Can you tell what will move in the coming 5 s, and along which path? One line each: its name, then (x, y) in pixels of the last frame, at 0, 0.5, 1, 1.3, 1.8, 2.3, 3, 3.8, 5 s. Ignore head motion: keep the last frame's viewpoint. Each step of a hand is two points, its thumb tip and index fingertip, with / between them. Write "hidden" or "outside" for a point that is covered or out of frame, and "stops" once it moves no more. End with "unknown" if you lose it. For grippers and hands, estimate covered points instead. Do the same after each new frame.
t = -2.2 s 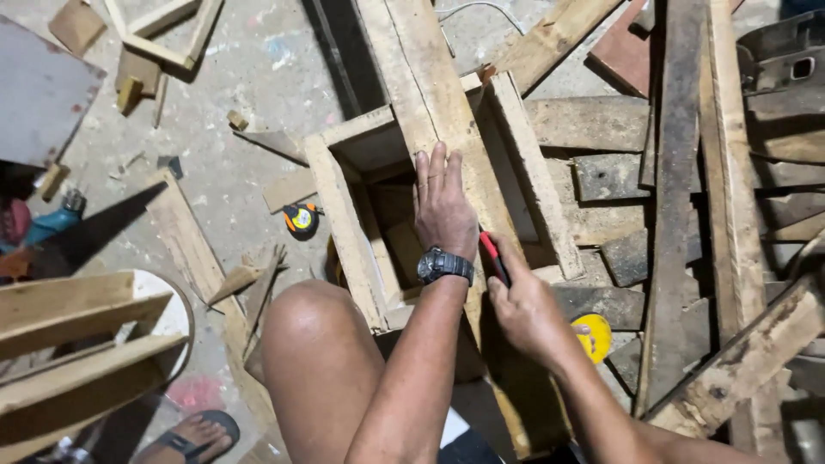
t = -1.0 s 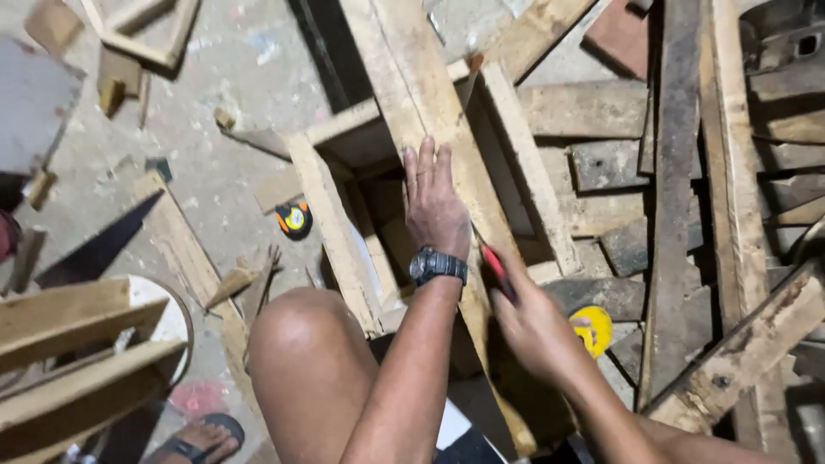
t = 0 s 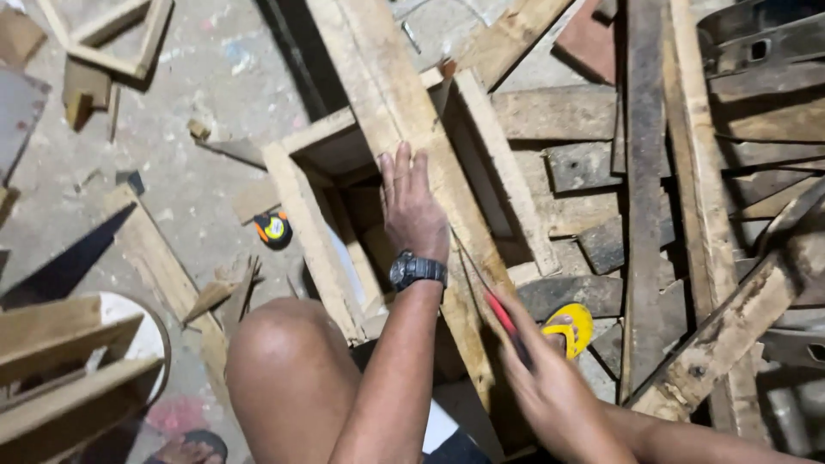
hand saw with red and black handle: (490, 298) (458, 243) (463, 253) (489, 291) (461, 240) (502, 298) (491, 281) (483, 269) (501, 292)
left hand: (410, 196)/(422, 153) (413, 196)/(422, 149) (414, 184)/(422, 153) (410, 198)/(422, 150) (415, 188)/(423, 146) (426, 192)/(435, 148) (426, 184)/(431, 142) (434, 191)/(443, 148) (488, 184)/(489, 174)
right hand: (510, 356)/(502, 292) (470, 284)/(471, 232) (474, 295)/(463, 245) (506, 348)/(501, 289) (475, 278)/(470, 226) (521, 357)/(516, 295) (503, 331)/(499, 277) (495, 313)/(489, 257) (520, 359)/(513, 295)

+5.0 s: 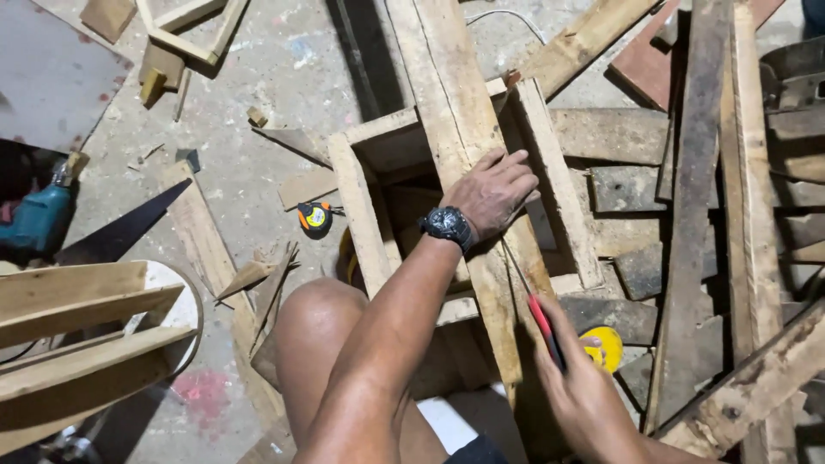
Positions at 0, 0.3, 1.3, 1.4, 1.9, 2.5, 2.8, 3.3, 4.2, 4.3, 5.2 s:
hand saw with red and black handle: (531, 298) (527, 296) (515, 291) (540, 338) (505, 277) (494, 257) (530, 322) (532, 336) (507, 279) (491, 250) (526, 331)
left hand: (527, 190)/(528, 181) (520, 187)/(526, 180) (511, 184)/(520, 181) (508, 179)/(520, 176) (507, 186)/(517, 183) (507, 184)/(515, 180) (509, 180)/(517, 178) (509, 178)/(516, 179) (516, 183)/(517, 181) (516, 193)/(518, 172) (503, 184)/(511, 182)
right hand: (546, 366)/(543, 302) (535, 347)/(533, 294) (525, 346)/(526, 288) (556, 410)/(557, 348) (515, 328)/(518, 266) (504, 304)/(511, 251) (546, 388)/(545, 321) (551, 408)/(550, 346) (514, 322)/(512, 269) (499, 287)/(496, 239) (545, 404)/(537, 340)

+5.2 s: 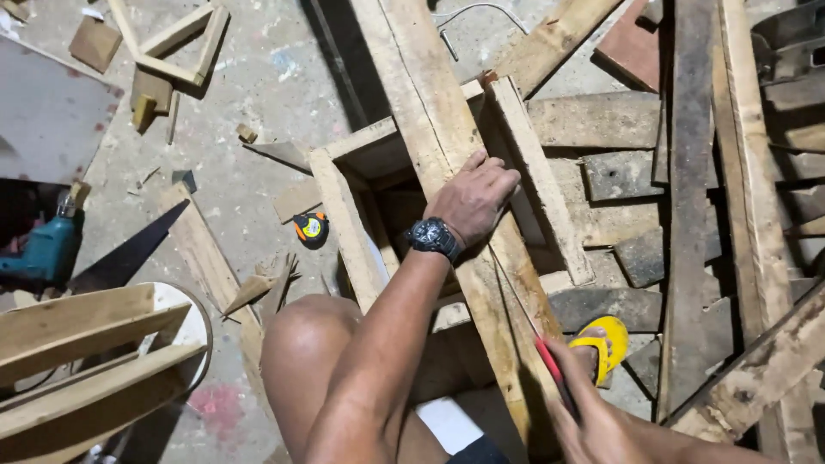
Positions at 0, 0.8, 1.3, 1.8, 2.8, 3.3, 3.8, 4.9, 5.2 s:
hand saw with red and black handle: (535, 334) (534, 337) (535, 343) (511, 296) (506, 281) (542, 357) (531, 330) (497, 272) (540, 359)
right hand: (557, 408)/(546, 343) (556, 409)/(550, 343) (558, 421)/(546, 354) (529, 352)/(519, 290) (515, 329)/(512, 271) (562, 435)/(561, 371) (545, 394)/(540, 332) (508, 315)/(508, 261) (562, 436)/(557, 373)

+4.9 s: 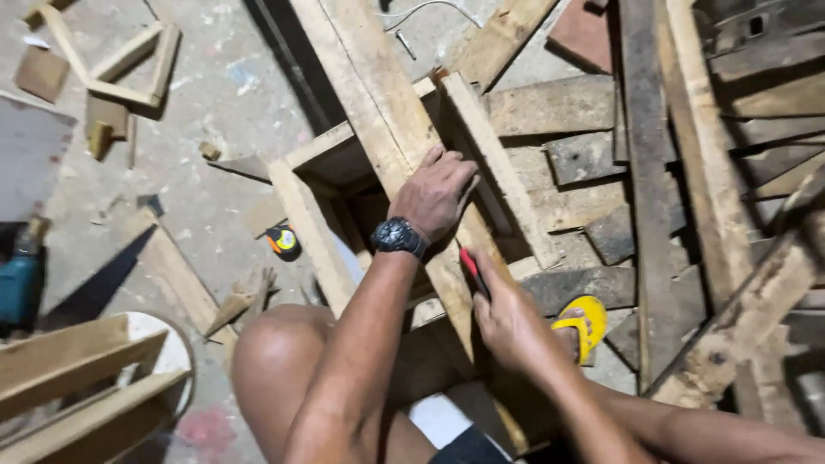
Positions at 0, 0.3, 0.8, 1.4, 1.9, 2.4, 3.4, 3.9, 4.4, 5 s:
hand saw with red and black handle: (468, 262) (518, 342) (510, 333) (488, 297) (467, 263) (478, 283) (510, 342) (468, 271) (460, 270) (475, 291)
right hand: (482, 302)/(477, 249) (546, 416)/(535, 354) (534, 399)/(522, 338) (505, 351)/(493, 291) (479, 299)/(470, 248) (494, 329)/(487, 271) (546, 414)/(522, 348) (486, 320)/(477, 259) (482, 311)/(466, 258) (497, 337)/(488, 272)

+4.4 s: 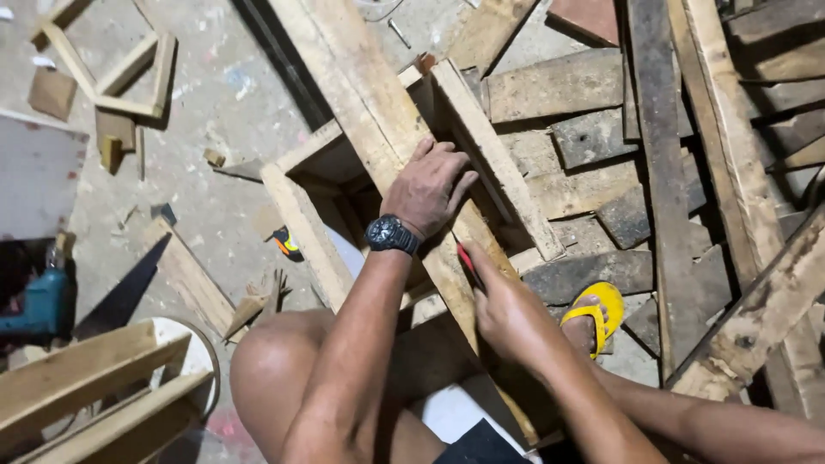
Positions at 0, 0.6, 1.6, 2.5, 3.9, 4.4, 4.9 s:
hand saw with red and black handle: (464, 256) (482, 276) (478, 239) (524, 309) (537, 338) (502, 293) (467, 238)
left hand: (474, 175)/(466, 156) (476, 170)/(467, 155) (435, 184)/(417, 198) (427, 186)/(416, 203) (427, 188)/(415, 207) (423, 186)/(406, 204) (423, 186)/(405, 202)
right hand: (487, 298)/(469, 244) (506, 322)/(495, 257) (488, 269)/(476, 222) (547, 369)/(535, 308) (566, 405)/(554, 347) (523, 338)/(510, 281) (480, 273)/(474, 225)

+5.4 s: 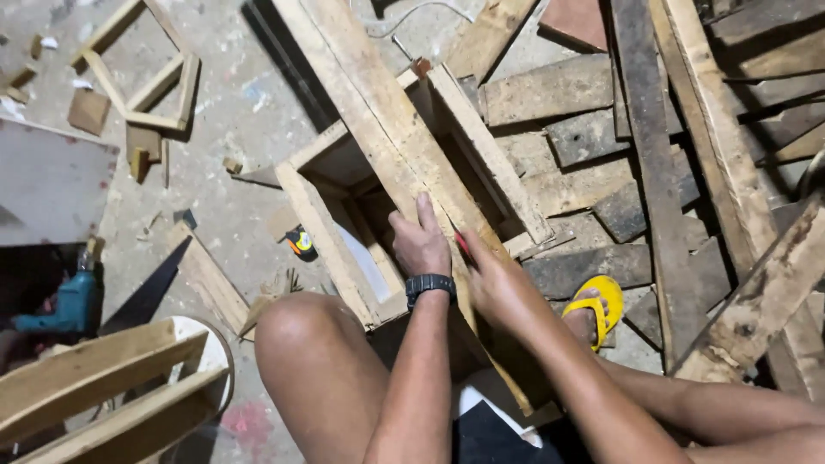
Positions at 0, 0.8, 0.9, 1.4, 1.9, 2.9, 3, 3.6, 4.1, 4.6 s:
hand saw with red and black handle: (462, 242) (468, 250) (489, 282) (463, 246) (465, 250) (522, 326) (523, 329) (521, 325) (483, 277) (462, 242)
right hand: (473, 276)/(464, 230) (483, 280)/(477, 238) (508, 324)/(501, 269) (473, 275)/(462, 231) (484, 286)/(474, 236) (547, 380)/(533, 327) (555, 390)/(536, 333) (553, 389)/(534, 333) (500, 319)/(489, 260) (475, 275)/(468, 228)

